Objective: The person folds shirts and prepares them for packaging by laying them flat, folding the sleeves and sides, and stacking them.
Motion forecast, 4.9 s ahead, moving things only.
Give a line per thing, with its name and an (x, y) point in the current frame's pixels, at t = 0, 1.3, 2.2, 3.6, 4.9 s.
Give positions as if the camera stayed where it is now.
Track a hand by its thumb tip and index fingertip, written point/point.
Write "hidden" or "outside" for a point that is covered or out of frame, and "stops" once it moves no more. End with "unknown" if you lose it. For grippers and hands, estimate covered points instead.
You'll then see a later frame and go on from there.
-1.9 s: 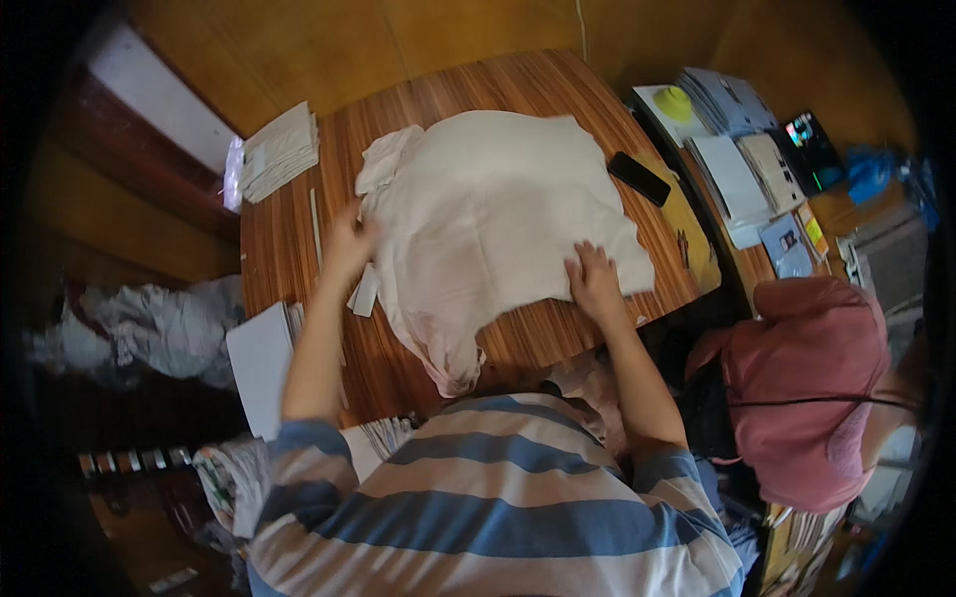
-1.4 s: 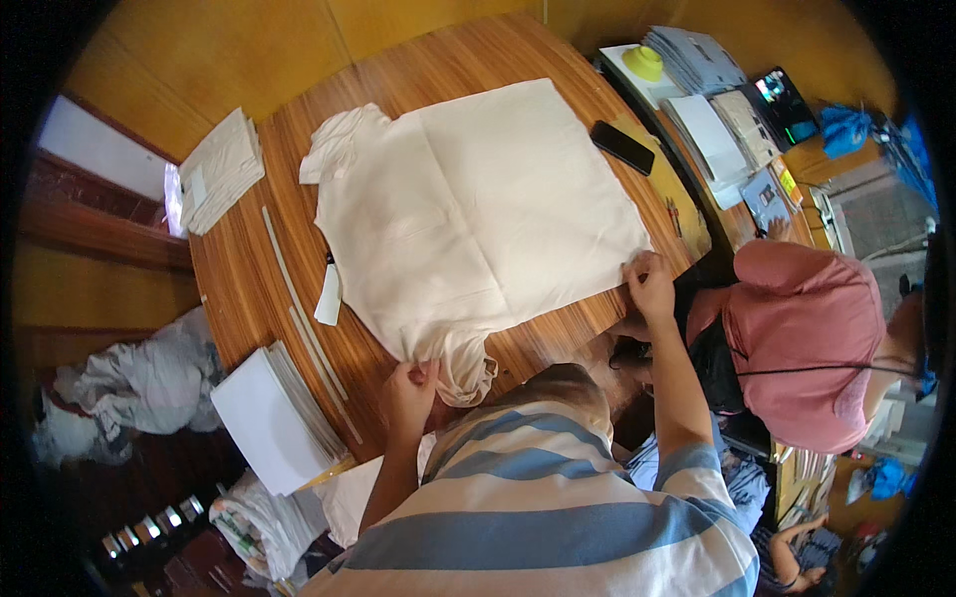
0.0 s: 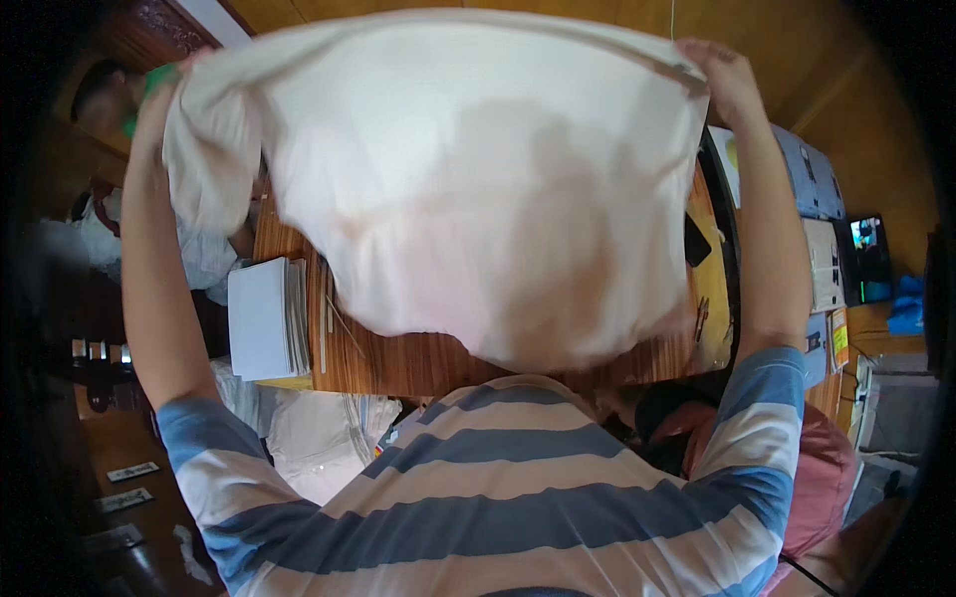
cream long-sleeved shirt: (471, 194) (490, 265) (494, 288) (498, 280) (482, 285)
left hand: (178, 84)/(193, 73) (395, 405)/(399, 418) (383, 331)/(364, 299) (423, 221)/(425, 188) (386, 323)/(369, 288)
right hand: (688, 48)/(681, 45) (646, 356)/(653, 359) (658, 376)/(668, 389) (570, 190)/(598, 165) (591, 340)/(618, 314)

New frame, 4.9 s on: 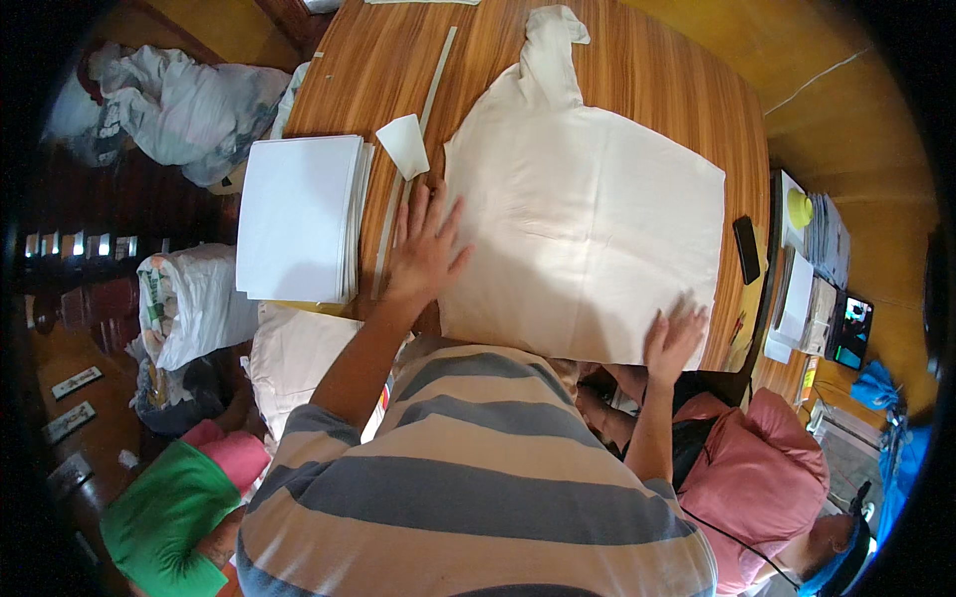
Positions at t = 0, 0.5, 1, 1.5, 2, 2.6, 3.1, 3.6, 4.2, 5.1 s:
left hand: (469, 246)/(459, 198) (457, 283)/(437, 237) stops
right hand: (664, 319)/(692, 303) (359, 318)/(342, 285) (318, 320)/(292, 278) (619, 264)/(647, 241) (674, 295)/(701, 295) (672, 296)/(700, 296) (671, 293)/(698, 293) (662, 285)/(694, 287) stops

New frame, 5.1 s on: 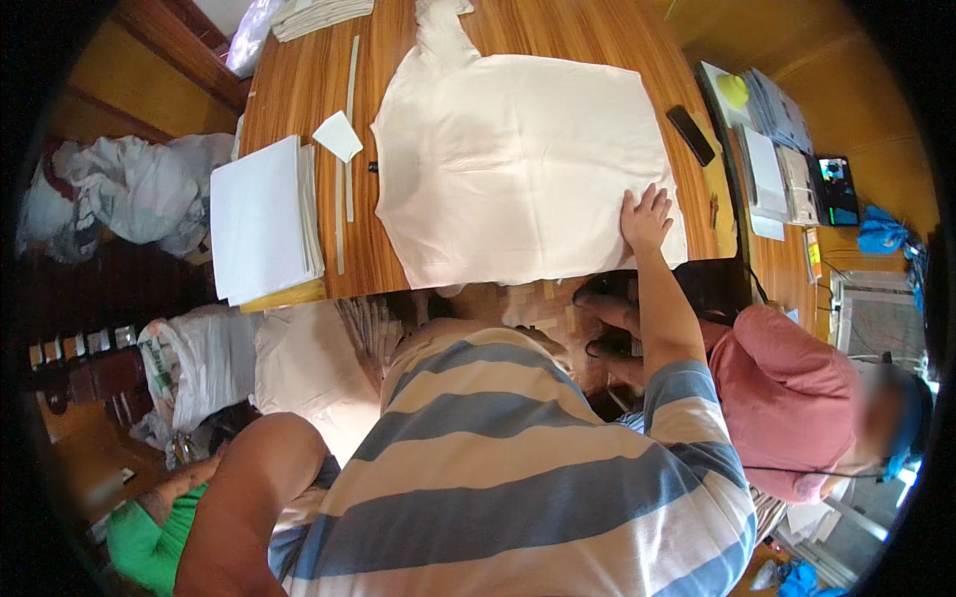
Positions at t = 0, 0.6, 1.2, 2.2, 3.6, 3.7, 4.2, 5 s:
cream long-sleeved shirt: (518, 167) (518, 167) (518, 167) (517, 173) (580, 171) stops
left hand: outside outside (502, 278)/(462, 257) (436, 305)/(425, 293) (552, 352)/(540, 342) (563, 356)/(549, 345) (598, 416)/(607, 404) (478, 333)/(469, 330)
right hand: (627, 193)/(655, 185) (589, 292)/(594, 281) (661, 282)/(654, 282) (657, 271)/(650, 273) (586, 351)/(581, 336) (591, 360)/(587, 345) (604, 435)/(597, 431) (486, 508)/(485, 507)

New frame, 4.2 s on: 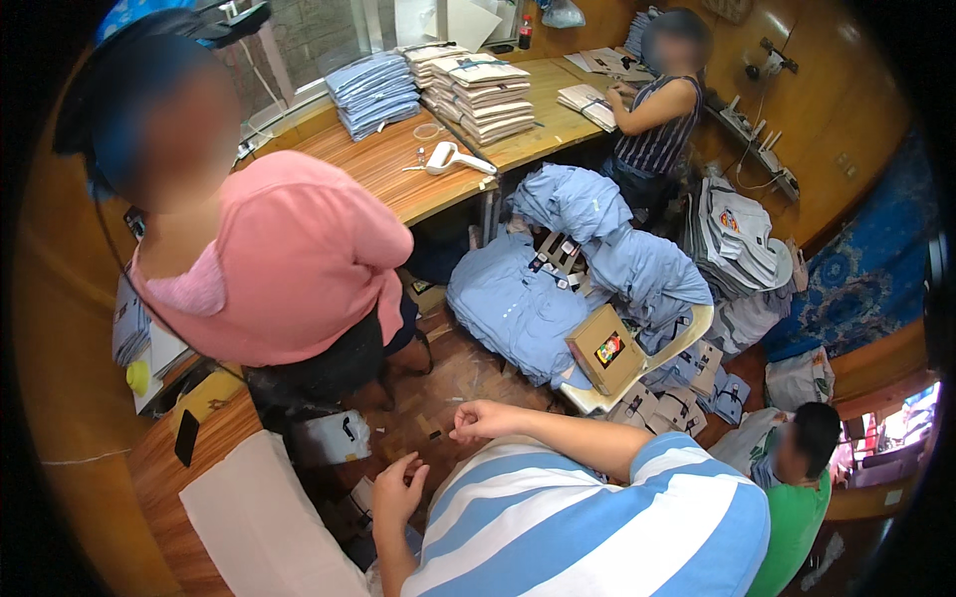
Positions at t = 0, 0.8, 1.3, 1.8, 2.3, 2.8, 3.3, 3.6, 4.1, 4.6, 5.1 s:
cream long-sleeved shirt: (266, 525) (266, 525) (266, 525) (266, 525) (266, 525) (266, 525) (266, 525) (266, 525) (266, 525) (288, 567) outside
left hand: (426, 469)/(414, 456) (442, 523)/(445, 527) (424, 449)/(424, 446) (448, 533)/(453, 537) (429, 441)/(427, 436) (486, 419)/(479, 410) (472, 469)/(466, 468) (421, 486)/(417, 485) (404, 565)/(408, 563) (425, 584)/(428, 578) outside
right hand: (450, 435)/(453, 432) (620, 408)/(621, 405) (546, 379)/(534, 371) (594, 423)/(592, 416) (552, 397)/(548, 389) (486, 413)/(472, 403) (468, 464)/(452, 456) (420, 475)/(411, 468) (374, 482)/(372, 481) (283, 420)/(286, 418) (210, 348)/(208, 384)

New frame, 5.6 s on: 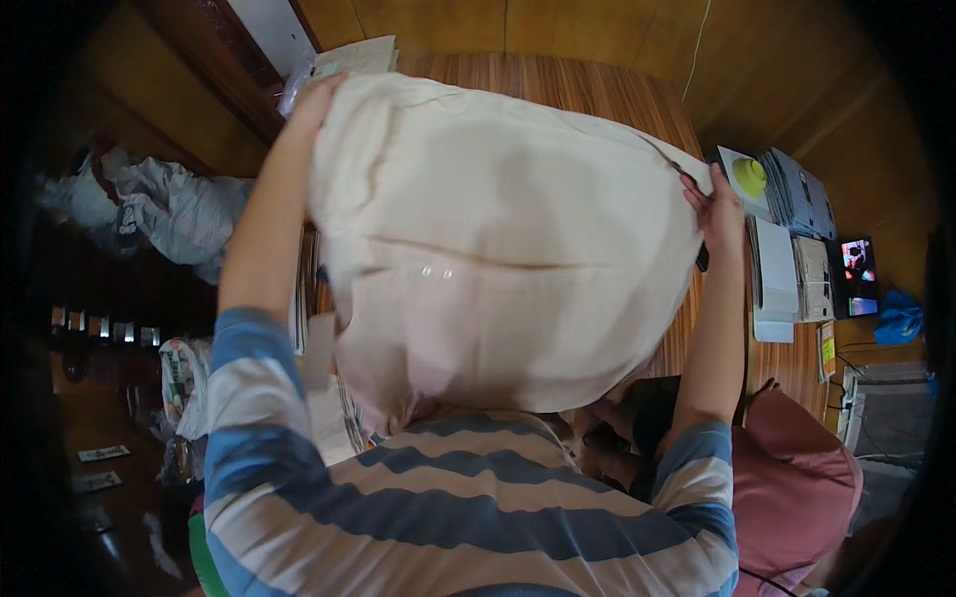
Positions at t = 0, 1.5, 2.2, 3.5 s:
left hand: (343, 74)/(355, 84) (422, 284)/(414, 272) (436, 261)/(429, 252) (447, 291)/(448, 275)
right hand: (715, 167)/(701, 166) (469, 278)/(471, 269) (475, 276)/(481, 266) (479, 283)/(484, 271)

